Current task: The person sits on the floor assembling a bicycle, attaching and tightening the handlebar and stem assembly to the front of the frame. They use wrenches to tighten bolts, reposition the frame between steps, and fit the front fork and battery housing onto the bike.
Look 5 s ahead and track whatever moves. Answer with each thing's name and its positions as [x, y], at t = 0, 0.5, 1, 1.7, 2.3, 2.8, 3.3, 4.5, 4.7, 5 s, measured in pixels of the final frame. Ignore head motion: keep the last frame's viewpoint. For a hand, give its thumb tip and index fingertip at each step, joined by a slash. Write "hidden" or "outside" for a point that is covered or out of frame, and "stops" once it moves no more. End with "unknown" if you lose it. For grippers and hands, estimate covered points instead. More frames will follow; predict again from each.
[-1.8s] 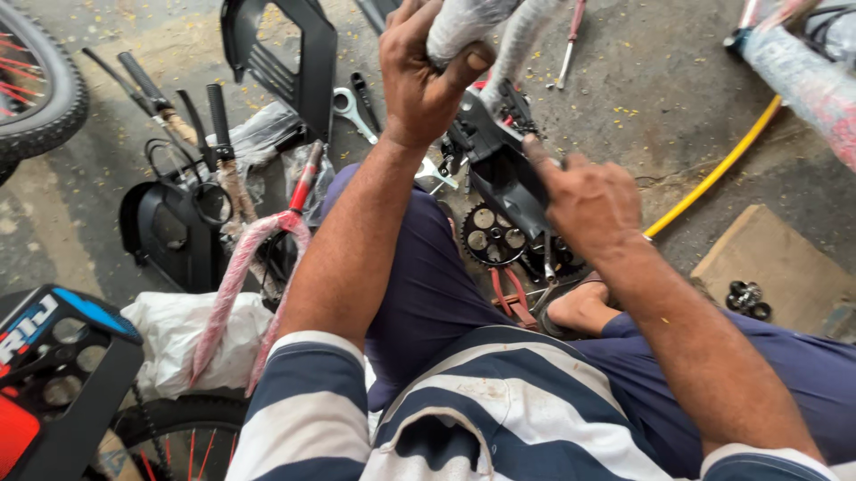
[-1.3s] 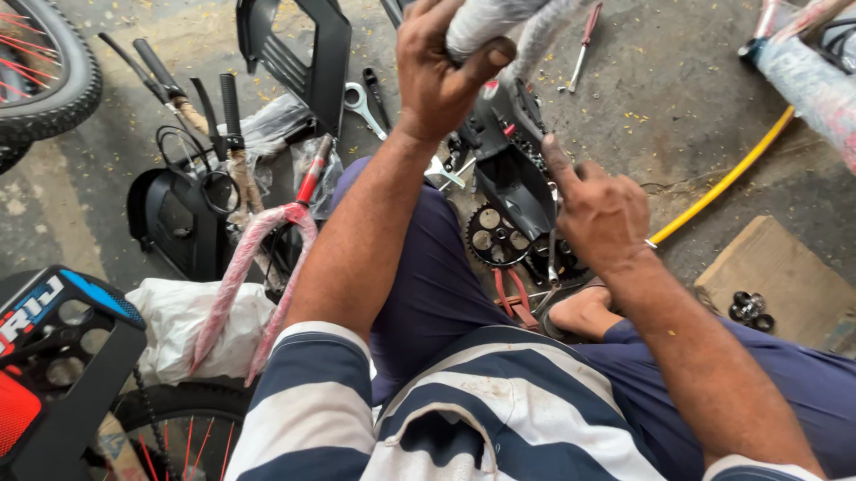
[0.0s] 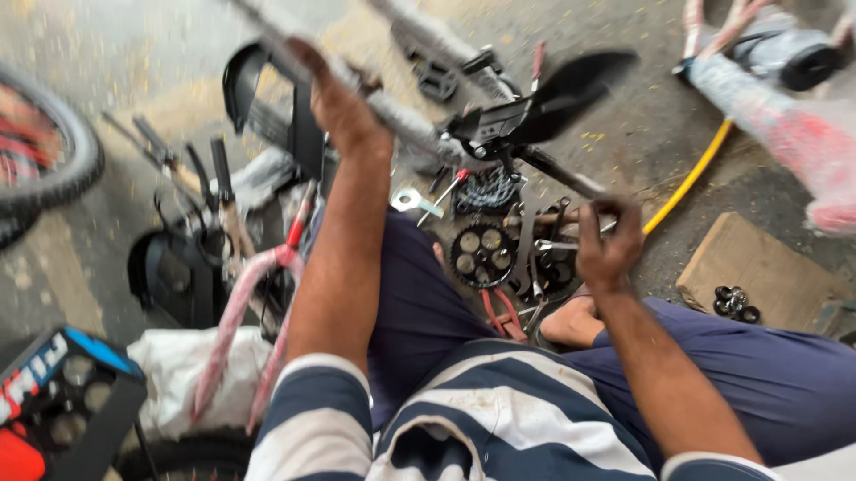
wrapped bicycle fork with black mudguard: [481, 136] [588, 144] [552, 151] [563, 160] [554, 157] [525, 181] [477, 201] [528, 127] [536, 130] [546, 138]
left hand: [298, 53]/[341, 56] [419, 142]/[452, 137] [504, 155]/[502, 155] [515, 168]/[514, 179] [503, 167]/[516, 178] [517, 192]/[499, 176] [438, 163]/[436, 177] [482, 156]/[508, 150] [486, 156]/[507, 154] [499, 158]/[514, 160]
right hand: [578, 209]/[591, 197] [681, 150]/[683, 139] [563, 136]/[574, 131] [572, 153]/[593, 140] [559, 153]/[582, 139] unknown

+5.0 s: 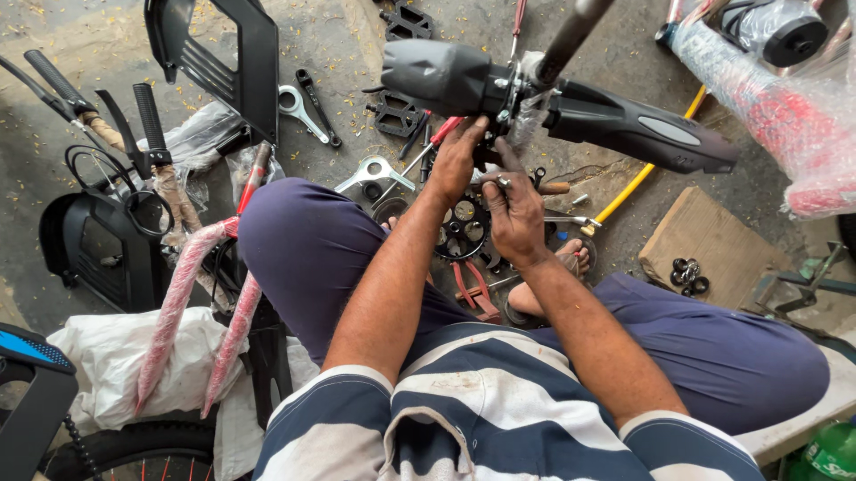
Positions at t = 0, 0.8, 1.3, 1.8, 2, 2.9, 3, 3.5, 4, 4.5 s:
wrapped bicycle fork with black mudguard: [531, 100] [544, 104] [543, 100] [533, 101] [517, 105] [524, 105] [529, 107] [520, 100] [534, 118] [541, 123]
small silver spanner: [502, 180] [500, 181] [496, 179] [492, 194] [585, 160] [583, 96] [589, 93] [643, 102] [617, 107] [581, 138]
left hand: [478, 120]/[493, 123] [493, 133]/[501, 119] [494, 133]/[496, 114] [502, 136]/[488, 104] [515, 131]/[479, 106] [518, 135]/[483, 127] [519, 135]/[481, 126] [503, 115]/[473, 124] [515, 115]/[489, 126] [521, 112]/[485, 139]
right hand: [486, 184]/[485, 178] [489, 184]/[491, 177] [485, 182]/[486, 173] [486, 193]/[494, 185] [567, 154]/[579, 137] [599, 63]/[594, 69] [609, 63]/[606, 63] [618, 144]/[603, 116] [594, 110]/[642, 72] [568, 133]/[596, 107]

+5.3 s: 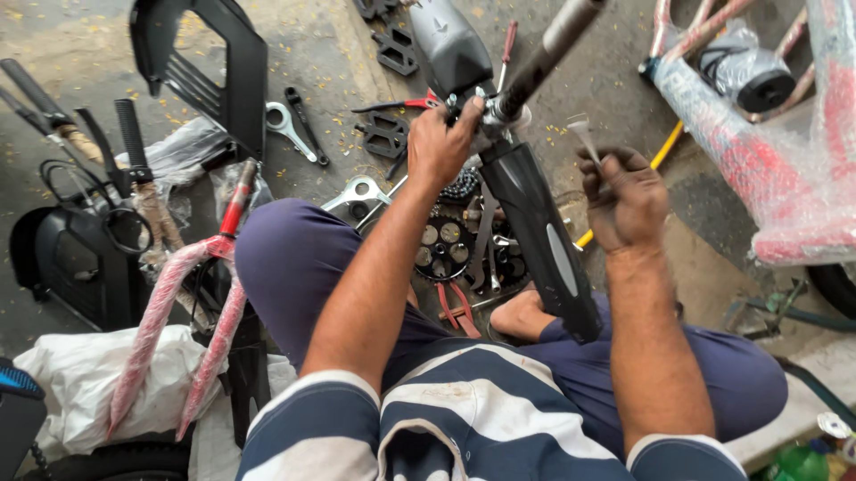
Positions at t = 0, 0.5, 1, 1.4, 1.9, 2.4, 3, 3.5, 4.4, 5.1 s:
wrapped bicycle fork with black mudguard: [498, 118] [495, 101] [497, 100] [495, 101] [498, 110] [498, 107] [501, 110] [502, 112] [498, 120] [502, 127]
small silver spanner: [590, 147] [530, 111] [525, 109] [525, 106] [535, 113] [531, 116] [529, 121] [533, 121] [537, 145] [540, 158]
left hand: [478, 100]/[461, 123] [475, 83]/[457, 120] [474, 84]/[458, 115] [474, 83]/[458, 115] [476, 93]/[457, 118] [474, 91]/[462, 116] [482, 95]/[466, 113] [484, 97]/[468, 119] [462, 86]/[470, 91] [472, 93]/[469, 99]
right hand: [611, 160]/[604, 150] [552, 104]/[538, 107] [522, 111]/[549, 98] [532, 115]/[557, 99] [532, 127]/[554, 112] [523, 127]/[550, 114] [531, 129]/[544, 122] [524, 130]/[546, 120] [501, 166]/[544, 116] [486, 165]/[516, 107]

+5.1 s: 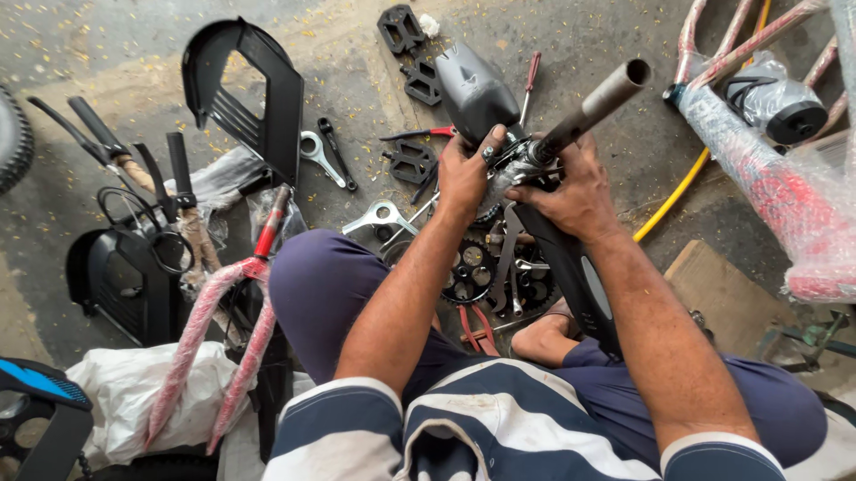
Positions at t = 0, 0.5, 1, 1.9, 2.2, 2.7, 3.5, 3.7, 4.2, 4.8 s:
wrapped bicycle fork with black mudguard: [527, 160] [539, 172] [540, 163] [540, 167] [526, 157] [500, 140] [503, 161] [506, 161] [535, 199] [530, 216]
small silver spanner: [565, 191] [567, 199] [587, 163] [557, 176] [572, 205] [558, 194] hidden hidden hidden hidden
left hand: [498, 129]/[494, 132] [505, 137]/[495, 148] [506, 140]/[498, 144] [529, 194]/[507, 165] [519, 173]/[497, 145] [455, 118]/[472, 130] [477, 129]/[475, 134] [479, 128]/[478, 133] [500, 187]/[498, 166] [491, 170]/[500, 175]
right hand: [511, 198]/[542, 142] [571, 177]/[570, 176] [592, 103]/[599, 105] [574, 105]/[579, 135] [602, 133]/[591, 165] [515, 198]/[558, 162] [499, 221]/[545, 187] [499, 221]/[547, 186] [513, 239]/[542, 200] [502, 249]/[537, 218]

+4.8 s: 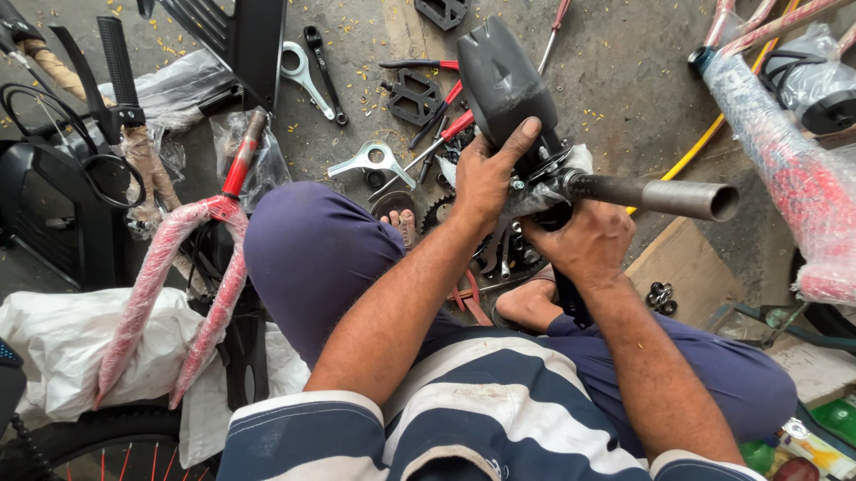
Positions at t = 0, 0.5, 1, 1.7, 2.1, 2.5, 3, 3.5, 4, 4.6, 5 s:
wrapped bicycle fork with black mudguard: [559, 182] [573, 190] [545, 139] [534, 108] [537, 113] [541, 115] stops
small silver spanner: hidden hidden hidden [599, 188] [594, 133] [577, 133] [592, 130] [599, 133] [590, 136] [588, 135] [580, 137]
left hand: [530, 125]/[530, 129] [550, 142]/[535, 147] [491, 109]/[468, 84] [494, 64]/[465, 56] [500, 66]/[469, 56] [503, 71]/[480, 58] [507, 73]/[481, 59] [508, 73]/[480, 58] stops
right hand: [519, 214]/[563, 185] [529, 232]/[568, 194] [517, 190]/[559, 146] [627, 190]/[605, 183] [619, 138]/[607, 131] [581, 131]/[596, 124] [589, 141]/[608, 128] [581, 147]/[599, 140] [578, 141]/[588, 136] [574, 143]/[581, 139] [578, 143]/[599, 135]

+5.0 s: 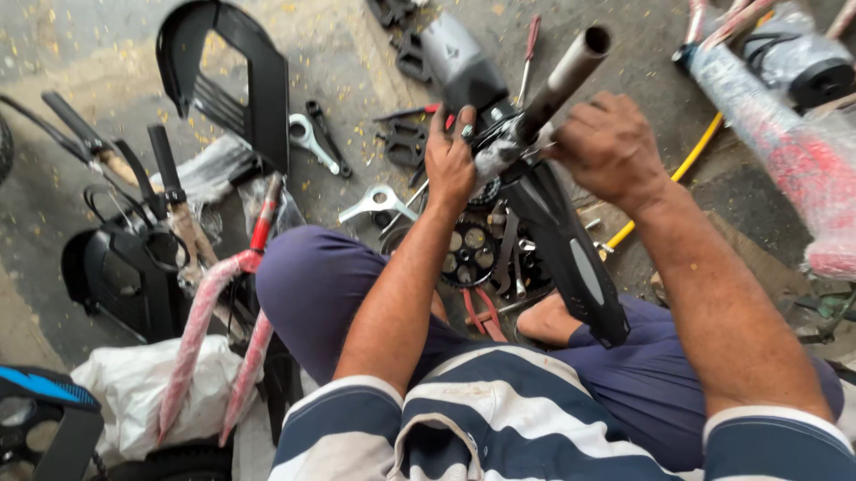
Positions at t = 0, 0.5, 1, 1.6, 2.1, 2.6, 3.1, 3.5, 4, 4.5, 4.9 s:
wrapped bicycle fork with black mudguard: [514, 142] [512, 142] [516, 140] [510, 140] [518, 145] [520, 149] [530, 179] [543, 196] [535, 186] stops
small silver spanner: [546, 151] [548, 147] [558, 152] [548, 143] [539, 127] [548, 131] [575, 186] [641, 201] [602, 191] stops
left hand: [469, 111]/[448, 103] [468, 111]/[445, 103] [466, 111]/[449, 103] [464, 111]/[444, 103] [463, 123]/[459, 119] [494, 136]/[476, 127] [633, 115]/[617, 84] [645, 168]/[613, 121] [480, 166]/[470, 169] [478, 168]/[474, 152] [484, 173]/[482, 158]
right hand: [546, 156]/[563, 146] [553, 153]/[568, 142] [548, 157]/[563, 149] [537, 148]/[555, 133] [527, 125]/[541, 107] [531, 125]/[548, 107] [575, 190]/[591, 156] [623, 187]/[618, 171] [575, 184]/[580, 164] [574, 184]/[572, 165] [573, 180]/[577, 159]

